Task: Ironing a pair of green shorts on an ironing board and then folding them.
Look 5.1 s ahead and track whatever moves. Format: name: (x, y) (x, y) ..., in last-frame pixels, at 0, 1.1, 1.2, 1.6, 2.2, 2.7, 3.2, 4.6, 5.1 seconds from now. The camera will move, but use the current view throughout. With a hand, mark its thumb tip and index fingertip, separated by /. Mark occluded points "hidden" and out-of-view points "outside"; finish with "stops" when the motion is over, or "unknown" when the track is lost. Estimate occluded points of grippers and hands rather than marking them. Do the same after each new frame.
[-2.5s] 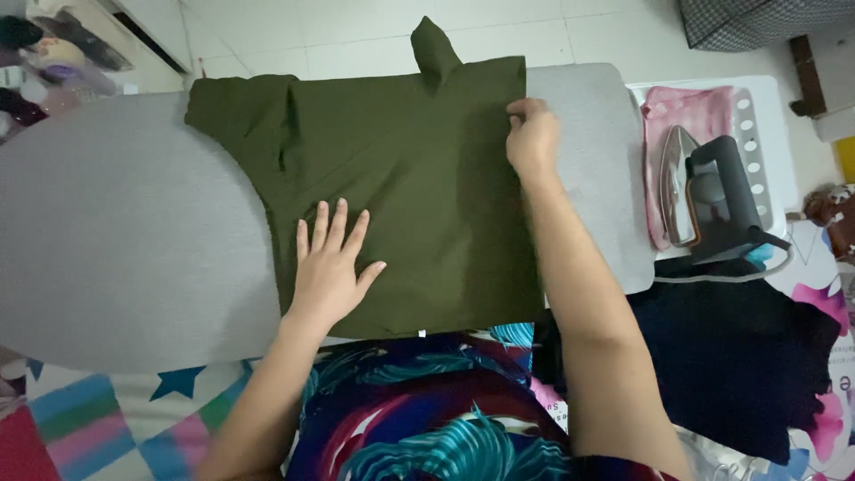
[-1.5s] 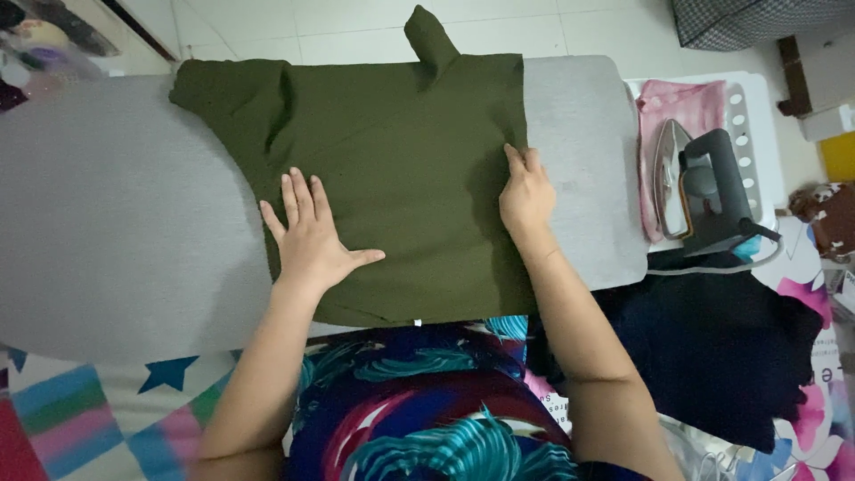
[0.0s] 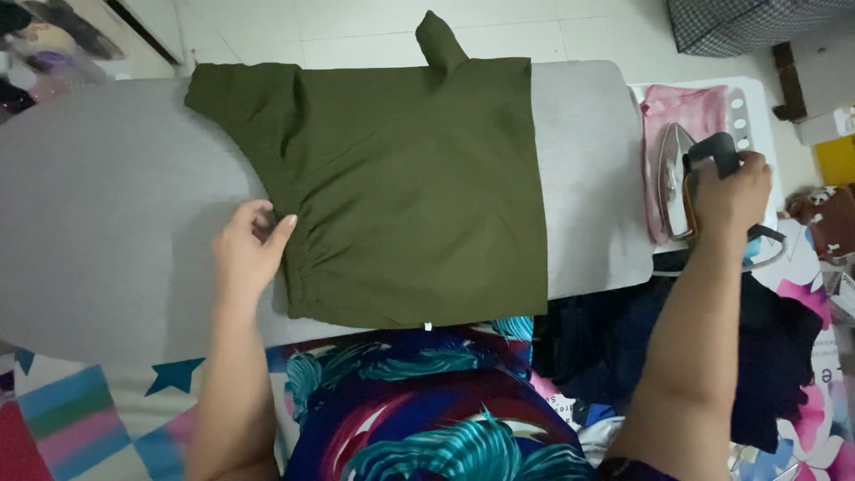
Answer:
dark gray clothes iron: (703, 187) (454, 219) (453, 215) (448, 208) (434, 199) (423, 194) (407, 193) (429, 210) (449, 230)
left hand: (290, 220)/(273, 209) (280, 208)/(267, 209) (279, 208)/(265, 208) (274, 208)/(265, 209) (276, 207)/(265, 208) stops
right hand: (711, 162)/(738, 157) (427, 233)/(453, 212) (424, 228)/(453, 208) (419, 217)/(445, 196) (402, 218)/(427, 192) (389, 205)/(417, 184) (372, 206)/(399, 181) (398, 211)/(428, 194) (420, 249)/(444, 224)

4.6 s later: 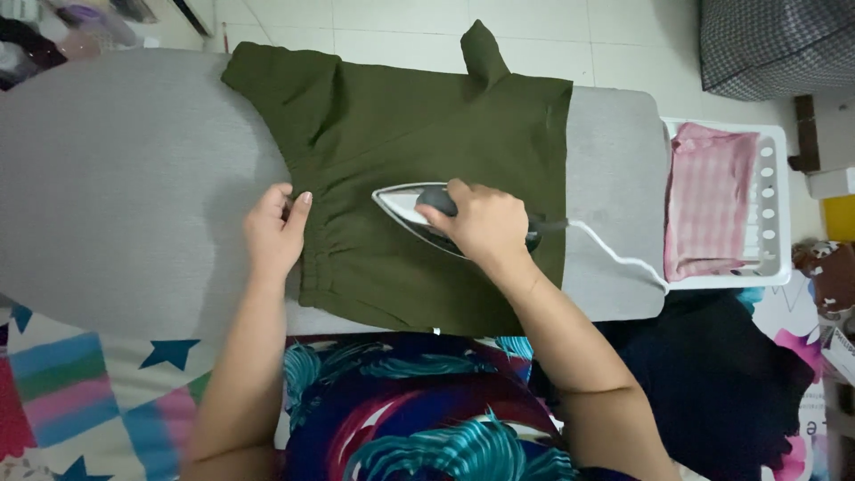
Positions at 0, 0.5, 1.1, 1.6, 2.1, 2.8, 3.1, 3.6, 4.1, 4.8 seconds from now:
dark gray clothes iron: (454, 218) (472, 240) (495, 255) (525, 233) (534, 219) (489, 183) (481, 178) (506, 177) (535, 167) (530, 171)
right hand: (425, 214)/(455, 201) (441, 256)/(468, 234) (468, 270)/(495, 253) (503, 226)/(539, 220) (510, 206)/(549, 207) (462, 167)/(496, 165) (457, 165)/(491, 159) (484, 149)/(522, 159) (521, 123)/(554, 147) (510, 142)/(548, 150)

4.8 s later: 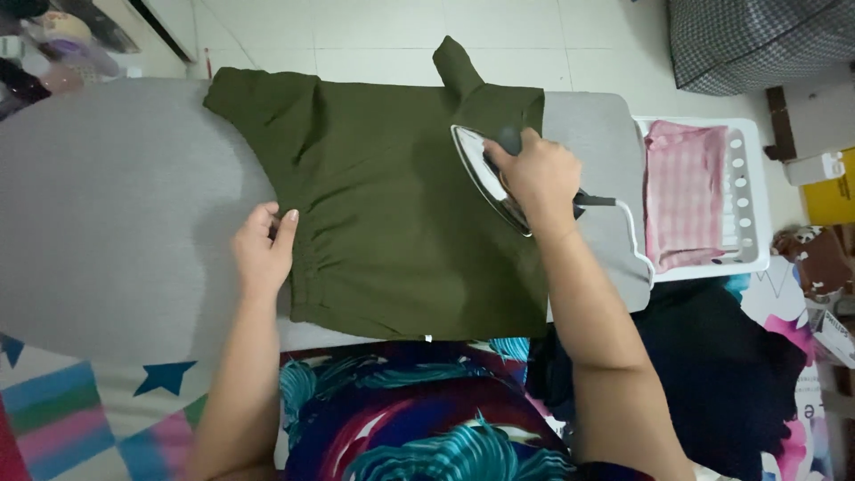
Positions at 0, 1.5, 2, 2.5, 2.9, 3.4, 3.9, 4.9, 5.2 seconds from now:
dark gray clothes iron: (510, 176) (430, 196) (427, 206) (443, 227) (480, 234) (517, 242) (526, 210) (532, 188) (526, 216)
right hand: (489, 150)/(525, 155) (400, 205)/(425, 182) (401, 201)/(434, 189) (414, 240)/(447, 218) (454, 236)/(485, 223) (492, 244)/(526, 232) (502, 204)/(539, 198) (508, 193)/(532, 177) (501, 220)/(529, 205)

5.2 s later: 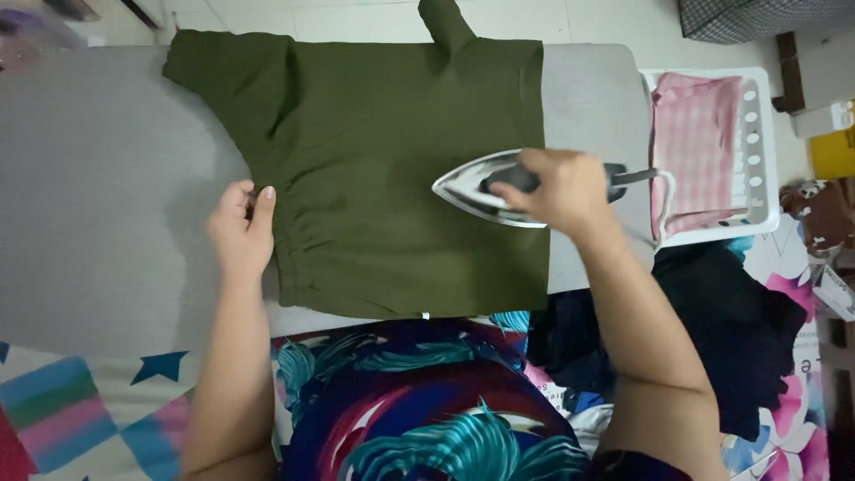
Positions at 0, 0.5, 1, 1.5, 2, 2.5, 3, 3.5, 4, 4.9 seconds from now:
olive green shorts: (398, 176) (398, 176) (398, 176) (398, 176) (398, 176) (398, 176) (398, 176) (401, 175) (408, 177) (378, 317)
dark gray clothes iron: (524, 186) (519, 209) (538, 228) (546, 234) (574, 233) (717, 169) (719, 175) stops
left hand: (264, 189)/(253, 188) (265, 191)/(254, 189) (262, 194)/(249, 192) (266, 193)/(249, 191) (260, 194)/(249, 193) (221, 194)/(239, 196) (235, 190)/(246, 191) (254, 195)/(253, 186) (241, 204)/(240, 171) outside/(307, 426)
right hand: (497, 190)/(526, 173) (486, 218)/(512, 206) (507, 226)/(535, 218) (514, 219)/(547, 212) (546, 235)/(565, 214) (719, 141)/(741, 129) (625, 141)/(645, 93) (324, 334)/(286, 280) (318, 311)/(264, 298) (537, 288)/(527, 285)

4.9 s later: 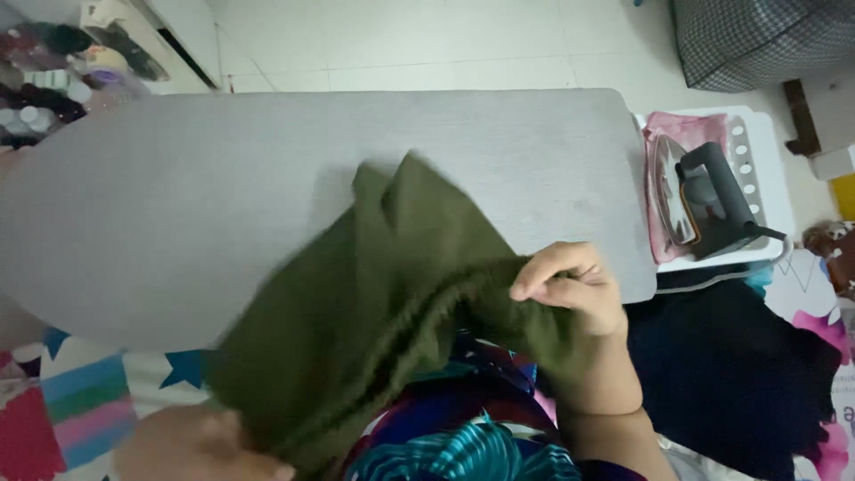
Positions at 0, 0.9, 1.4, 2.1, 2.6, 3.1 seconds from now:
olive green shorts: (387, 314) (546, 317) (657, 391) (617, 394) (599, 364) (576, 324)
left hand: (287, 465)/(318, 407) (379, 262)/(409, 246) (459, 378)/(445, 363) (469, 339)/(489, 293) (451, 384)/(488, 316) (296, 293)/(295, 279)
right hand: (524, 279)/(515, 275) (635, 378)/(657, 356) outside outside unknown

